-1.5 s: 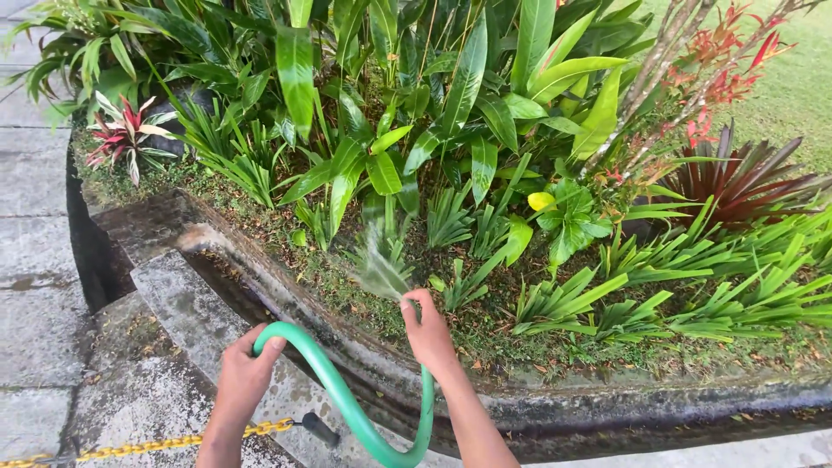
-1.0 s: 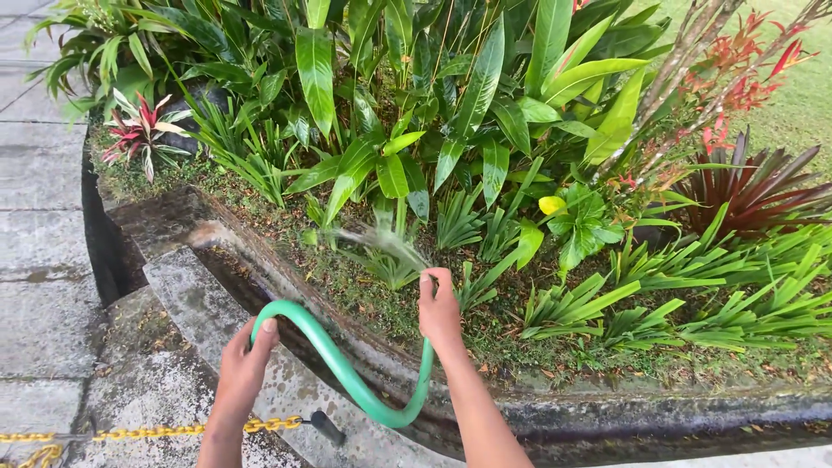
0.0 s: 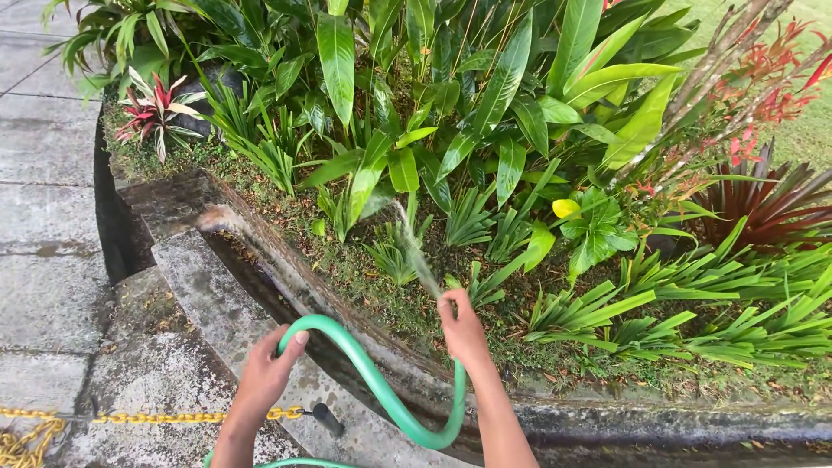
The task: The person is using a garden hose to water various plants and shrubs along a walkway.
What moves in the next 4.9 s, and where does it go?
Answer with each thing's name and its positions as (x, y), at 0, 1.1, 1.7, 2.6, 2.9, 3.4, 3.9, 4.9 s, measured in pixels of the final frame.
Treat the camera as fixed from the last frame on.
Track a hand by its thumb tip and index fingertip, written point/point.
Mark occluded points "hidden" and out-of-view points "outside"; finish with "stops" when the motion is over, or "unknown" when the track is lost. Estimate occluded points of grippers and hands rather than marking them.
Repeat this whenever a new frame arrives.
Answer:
green garden hose: (385, 396) (373, 413) (389, 417) (374, 433) (402, 427) (429, 436) (459, 388) (444, 393)
left hand: (305, 336)/(302, 341) (320, 334)/(325, 332) (319, 343)/(318, 340) (305, 349)/(311, 349) (309, 353)/(312, 352) (339, 360)/(329, 365) (349, 330)/(351, 330) (343, 337)/(338, 344)
right hand: (442, 299)/(445, 299) (410, 281)/(411, 279) (487, 286)/(487, 282) (466, 259)/(470, 256) (520, 266)/(525, 261) (578, 293)/(583, 292) (597, 242)/(605, 239) (558, 268)/(565, 265)

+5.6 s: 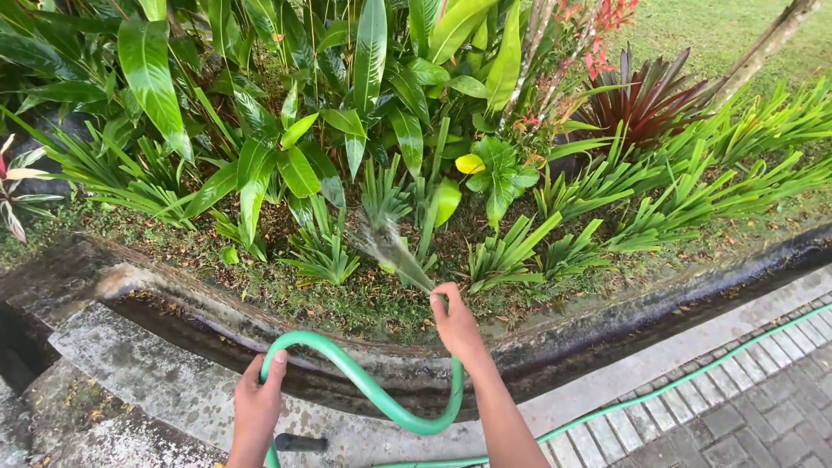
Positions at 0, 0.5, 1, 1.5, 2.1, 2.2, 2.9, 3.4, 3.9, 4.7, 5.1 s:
green garden hose: (380, 398) (396, 384) (364, 410) (417, 414) (372, 420) (365, 419) (396, 392) (407, 385) (396, 380) (390, 387) (388, 385)
left hand: (280, 353)/(285, 370) (288, 352)/(284, 368) (281, 356)/(285, 366) (310, 365)/(307, 368) (277, 377)/(278, 389) (270, 376)/(271, 392) (270, 350)/(274, 366) (279, 338)/(282, 355) (279, 339)/(284, 355) (275, 339)/(283, 351) (270, 345)/(278, 357)
right hand: (437, 299)/(441, 296) (498, 312)/(505, 309) (424, 338)/(427, 336) (529, 361)/(533, 360) (423, 354)/(425, 353) (414, 342)/(416, 340) (509, 299)/(516, 296) (533, 280)/(540, 278) (504, 298)/(512, 296) (490, 287)/(496, 285) (495, 281)/(500, 280)

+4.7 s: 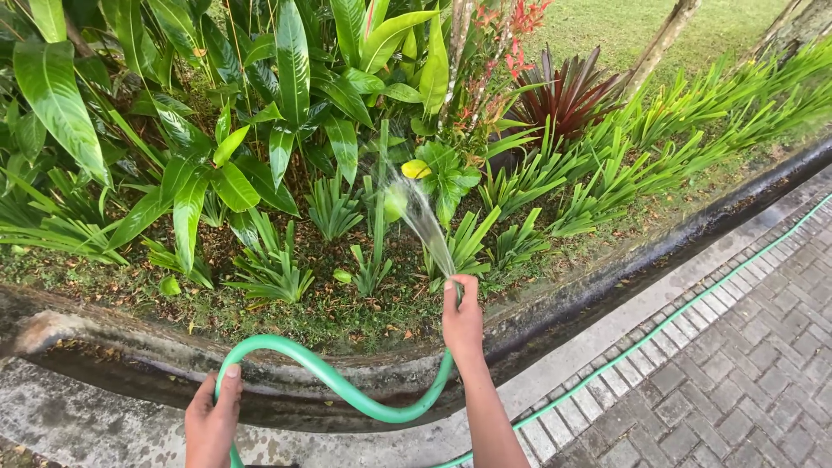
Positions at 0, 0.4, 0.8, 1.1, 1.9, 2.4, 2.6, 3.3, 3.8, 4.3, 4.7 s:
green garden hose: (359, 400) (357, 399) (349, 420) (351, 415) (359, 408) (357, 404) (348, 414) (352, 410) (334, 423) (330, 432) (303, 442)
left hand: (232, 370)/(242, 381) (227, 376)/(238, 388) (228, 381)/(239, 396) (228, 384)/(240, 400) (223, 385)/(235, 402) (223, 387)/(234, 403) (221, 388)/(233, 403) (227, 387)/(238, 406) (215, 390)/(231, 405) (210, 391)/(227, 408) (183, 404)/(203, 423)
right hand: (447, 287)/(453, 284) (451, 281)/(456, 278) (421, 288)/(426, 285) (429, 287)/(435, 283) (452, 267)/(456, 264) (442, 274)/(448, 270) (421, 282)/(426, 277) (415, 301)/(419, 297) (389, 296)/(393, 292) (379, 300)/(383, 296) (335, 305)/(340, 301)

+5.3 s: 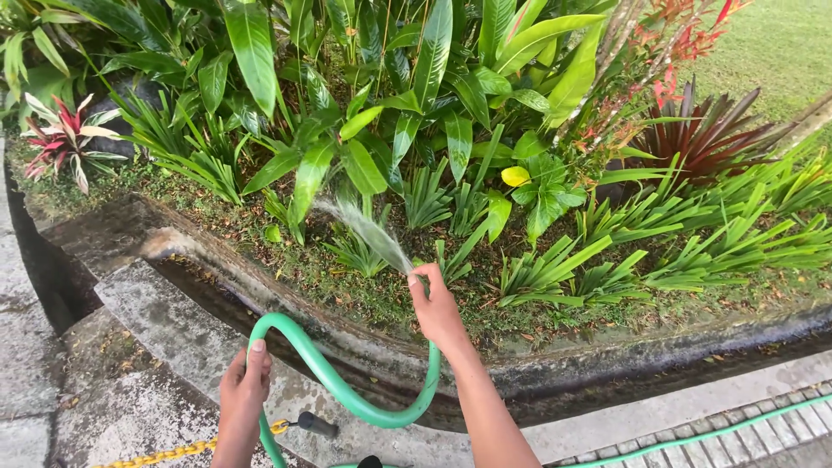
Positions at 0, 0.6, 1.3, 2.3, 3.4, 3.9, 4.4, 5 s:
green garden hose: (347, 399) (330, 402) (380, 389) (433, 400) (481, 412) (452, 390) (430, 384) (436, 396)
left hand: (256, 343)/(268, 367) (241, 350)/(257, 369) (272, 348)/(278, 362) (327, 353)/(324, 367) (381, 349)/(380, 352) (357, 329)/(357, 334) (340, 321)/(344, 331) (344, 322)/(349, 333)
right hand: (408, 283)/(411, 280) (371, 284)/(374, 281) (429, 316)/(433, 315) (512, 347)/(518, 344) (581, 353)/(585, 351) (562, 331)/(565, 328) (547, 317)/(553, 314) (546, 314)/(548, 310)

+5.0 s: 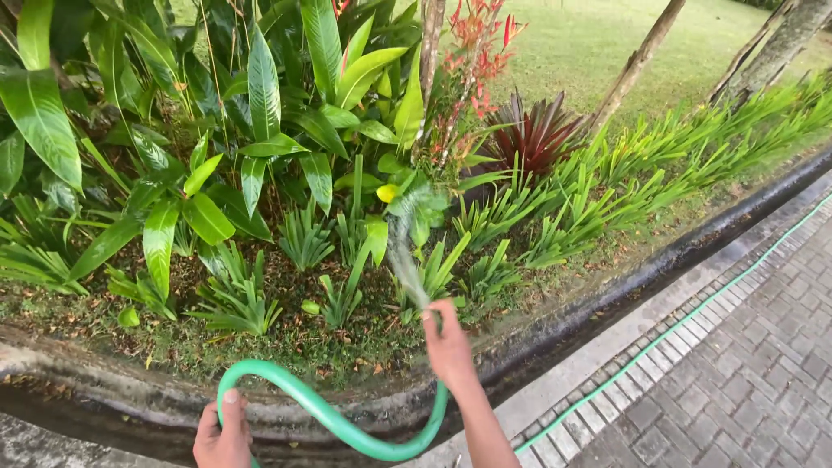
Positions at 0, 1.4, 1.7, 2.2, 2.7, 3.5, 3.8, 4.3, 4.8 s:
green garden hose: (346, 432) (348, 429) (350, 438) (344, 447) (366, 445) (343, 456) (348, 451) (373, 444) (366, 455)
left hand: (230, 391)/(241, 400) (239, 398)/(253, 406) (234, 404)/(249, 409) (228, 408)/(243, 414) (246, 405)/(256, 413) (229, 415)/(245, 421) (229, 413)/(244, 420) (249, 405)/(260, 413) (247, 405)/(261, 412)
right hand: (428, 313)/(430, 308) (415, 319)/(416, 315) (412, 311)/(412, 307) (397, 321)/(397, 317) (417, 342)/(418, 339) (383, 338)/(383, 337) (395, 332)/(395, 328) (442, 318)/(445, 315) (418, 322)/(419, 317)

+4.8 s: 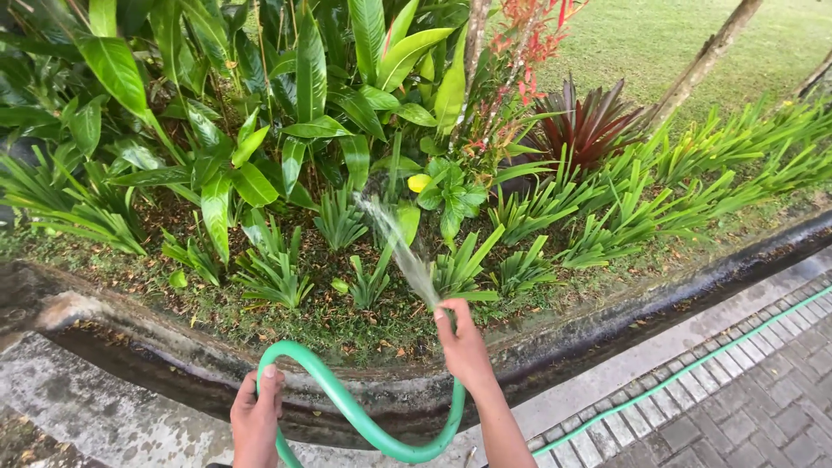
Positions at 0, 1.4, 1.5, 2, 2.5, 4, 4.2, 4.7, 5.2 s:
green garden hose: (374, 436) (303, 448) (290, 457) (295, 460) (385, 428) (471, 446) (468, 455) (470, 450) (516, 436)
left hand: (270, 370)/(282, 379) (186, 406)/(212, 411) (176, 414)/(202, 414) (177, 422)/(202, 424) (272, 382)/(276, 386) (354, 410)/(349, 414) (354, 411)/(348, 419) (336, 411)/(335, 421) (380, 410)/(378, 417)
right hand: (438, 313)/(441, 308) (310, 280)/(314, 273) (293, 290)/(298, 283) (318, 307)/(324, 302) (454, 357)/(456, 353) (602, 399)/(604, 397) (577, 388)/(577, 384) (584, 366)/(583, 364) (600, 340)/(597, 338)

